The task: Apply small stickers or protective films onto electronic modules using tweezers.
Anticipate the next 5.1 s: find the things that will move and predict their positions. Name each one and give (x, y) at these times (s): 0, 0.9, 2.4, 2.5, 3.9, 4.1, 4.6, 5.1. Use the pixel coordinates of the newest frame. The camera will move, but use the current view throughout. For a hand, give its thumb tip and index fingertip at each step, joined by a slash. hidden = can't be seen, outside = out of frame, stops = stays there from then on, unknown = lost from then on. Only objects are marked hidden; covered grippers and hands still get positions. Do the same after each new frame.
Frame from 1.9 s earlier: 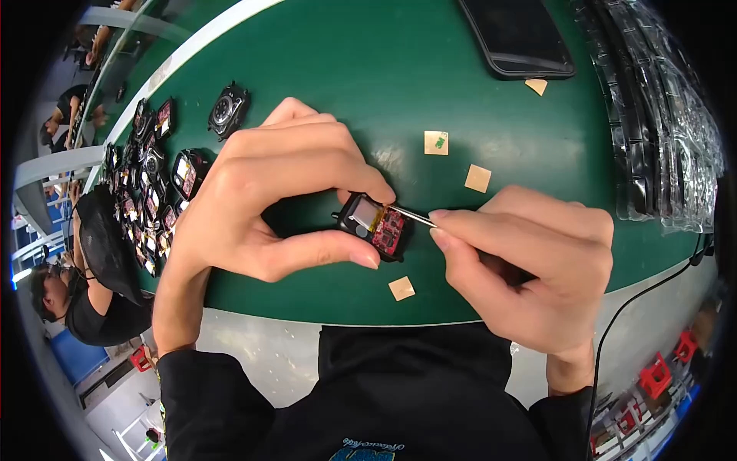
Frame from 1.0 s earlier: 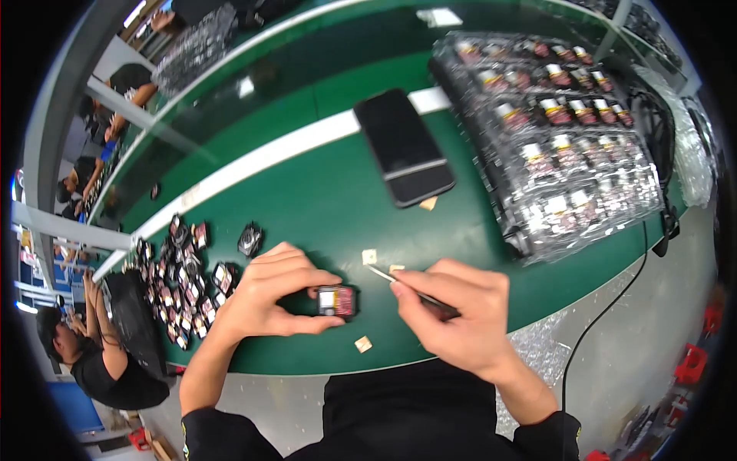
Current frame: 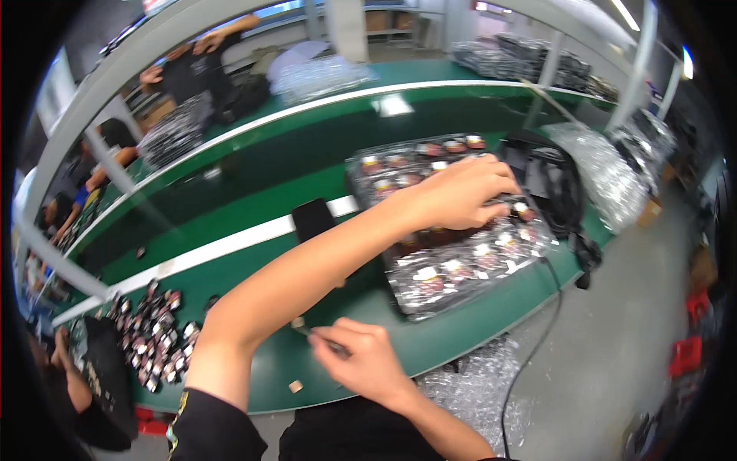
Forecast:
metal tweezers: (326, 341) (335, 340) (327, 351) (327, 351) (323, 355) (321, 355) (326, 350) (323, 335)
black watch module with red circuit board: hidden (161, 243) (294, 350) (294, 350) (290, 355) (289, 356) (285, 354) (272, 324)
left hand: (506, 217)/(516, 194) (167, 249)/(166, 237) (290, 374)/(294, 336) (290, 374)/(294, 337) (287, 379)/(288, 343) (286, 380)/(288, 347) (283, 371)/(287, 339) (273, 343)/(269, 302)
right hand: (316, 339)/(316, 331) (326, 340)/(326, 331) (327, 353)/(321, 343) (328, 353)/(321, 344) (330, 357)/(320, 348) (329, 357)/(318, 348) (320, 346)/(317, 336) (317, 333)/(316, 326)

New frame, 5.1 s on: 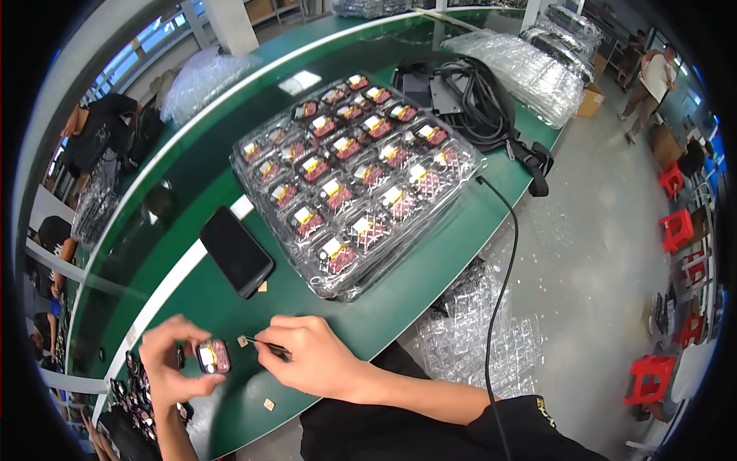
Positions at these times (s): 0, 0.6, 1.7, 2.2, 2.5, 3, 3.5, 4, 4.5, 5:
metal tweezers: (268, 346) (279, 345) (268, 341) (270, 340) (276, 342) (289, 337) (269, 349) stops
black watch module with red circuit board: (212, 356) (394, 153) (394, 153) (394, 153) (394, 153) hidden hidden hidden hidden hidden
black watch module with red circuit board: hidden hidden (217, 347) (229, 349) (236, 350) (249, 351) (244, 362) stops
left hand: (225, 372)/(205, 334) (351, 173)/(364, 142) (206, 345)/(212, 334) unknown
right hand: (262, 346)/(258, 339) (269, 347)/(267, 342) (260, 346)/(260, 341) (261, 344)/(264, 339) (266, 350)/(268, 344) (290, 343)/(279, 329) (270, 353)/(259, 343) stops

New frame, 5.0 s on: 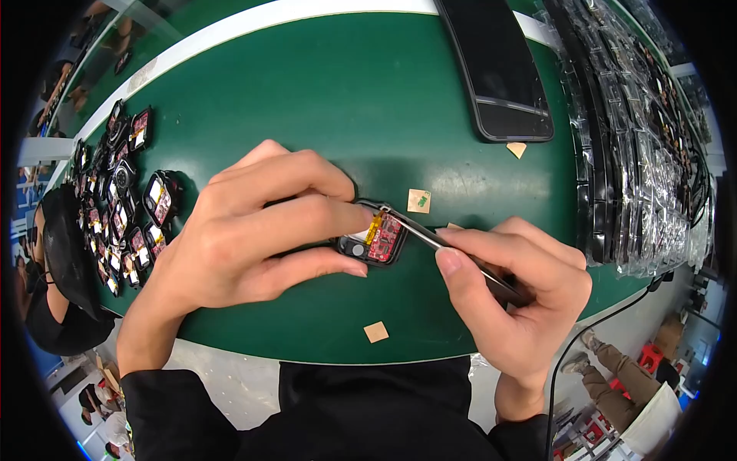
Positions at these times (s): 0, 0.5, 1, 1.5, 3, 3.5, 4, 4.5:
metal tweezers: (453, 254) (455, 256) (443, 249) (430, 247) (421, 266) (459, 260) (438, 238) (445, 239)
black watch module with red circuit board: (372, 234) (370, 231) (370, 229) (368, 238) (355, 259) (344, 242) (529, 68) (654, 76)
left hand: (349, 277)/(354, 215) (354, 278)/(372, 184) (354, 282)/(366, 191) (352, 297)/(363, 196) (345, 311)/(351, 228) (332, 278)/(351, 210) (488, 139)/(518, 25) (599, 43)/(619, 24)
right hand: (445, 254)/(449, 231) (445, 256)/(445, 229) (446, 255)/(444, 227) (436, 255)/(431, 231) (434, 271)/(421, 251) (444, 248)/(452, 226) (443, 232)/(446, 211) (426, 238)/(426, 221)

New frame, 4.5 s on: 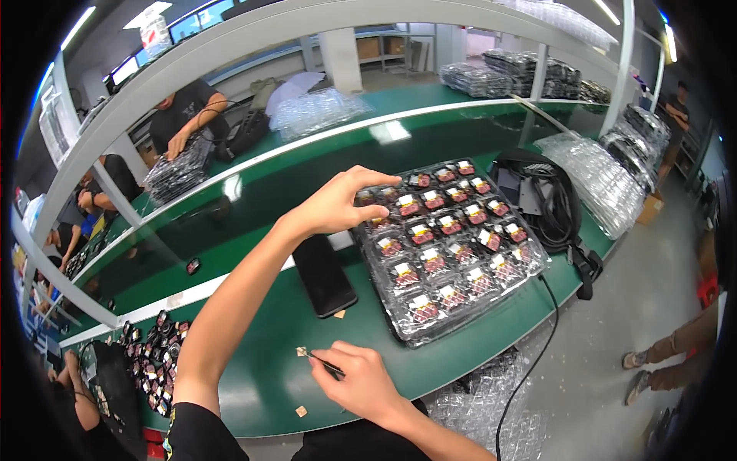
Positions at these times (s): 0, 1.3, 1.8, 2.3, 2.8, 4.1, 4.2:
metal tweezers: (326, 363) (342, 354) (338, 366) (336, 367) (338, 369) stops
black watch module with red circuit board: (192, 266) (251, 333) (274, 354) (279, 355) (279, 354) (281, 362) (282, 363)
left hand: (381, 214)/(393, 181) (283, 363)/(278, 325) (300, 388)/(307, 352) (301, 388)/(305, 351) (301, 385)/(301, 350) (294, 392)/(299, 360) (294, 392)/(299, 361)
right hand: (314, 363)/(314, 358) (333, 351)/(334, 344) (336, 365)/(333, 354) (335, 367)/(327, 358) (339, 371)/(328, 358) (337, 373)/(326, 364) (337, 374)/(326, 364)

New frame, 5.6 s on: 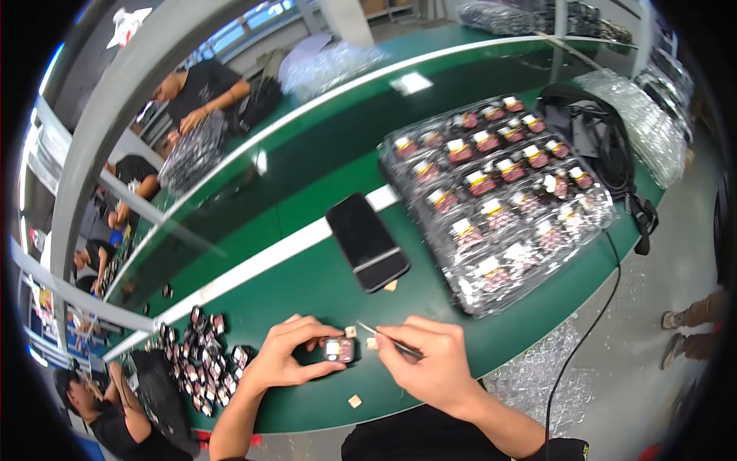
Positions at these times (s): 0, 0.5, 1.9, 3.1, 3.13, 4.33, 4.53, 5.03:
metal tweezers: (391, 341) (381, 335) (396, 335) (382, 351) (383, 352) (384, 356) stops
black watch module with red circuit board: (339, 349) (396, 144) (432, 128) stops
black watch module with red circuit board: (167, 292) (167, 292) (222, 276) (323, 352) (323, 353) (329, 357) (329, 359) (333, 362)
left hand: (338, 367)/(337, 334) (401, 169)/(396, 139) (239, 285)/(230, 267) (346, 378)/(349, 337) (346, 379)/(348, 337) (338, 383)/(340, 346) stops
right hand: (378, 340)/(378, 330) (370, 333)/(368, 326) (387, 335)/(388, 326) (381, 350)/(369, 343) (381, 351)/(369, 343) (384, 356)/(371, 347) stops

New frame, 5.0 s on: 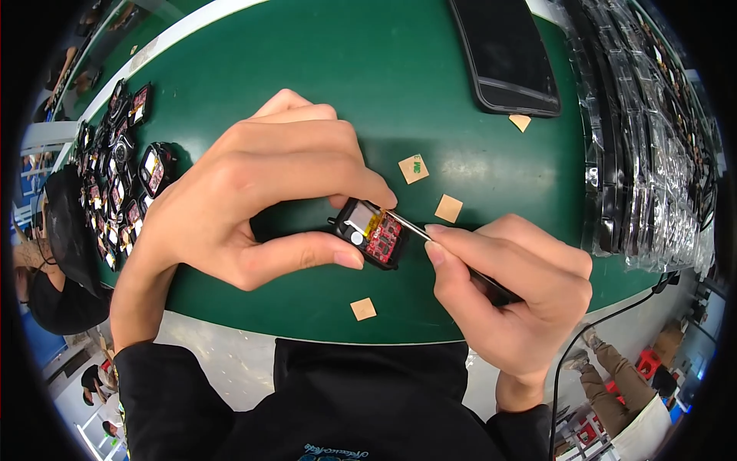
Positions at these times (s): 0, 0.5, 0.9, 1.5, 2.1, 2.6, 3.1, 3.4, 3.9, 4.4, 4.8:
metal tweezers: (450, 255) (480, 248) (479, 232) (443, 201) (452, 229) (444, 232) (477, 222) (479, 224) (452, 256) (441, 241) (440, 239)
black watch module with red circuit board: (370, 233) (363, 224) (324, 169) (695, 228) (691, 241) (691, 241) hidden hidden hidden hidden hidden
black watch module with red circuit board: hidden hidden hidden hidden hidden (114, 60) (332, 141) (347, 164) (360, 215) stops
left hand: (346, 279)/(368, 200) (337, 262)/(367, 189) (315, 201)/(325, 130) (686, 240)/(699, 218) outside (122, 60)/(124, 46) (332, 195)/(367, 131) (313, 204)/(345, 125) (339, 272)/(364, 175) stops
right hand: (446, 251)/(440, 231) (458, 241)/(471, 221) (461, 223)/(476, 196) (442, 199)/(437, 183) (449, 224)/(447, 216) (435, 232)/(438, 215) (466, 205)/(473, 195) (468, 212)/(477, 196) (450, 248)/(447, 230) (442, 238)/(439, 222) (440, 243)/(441, 216)

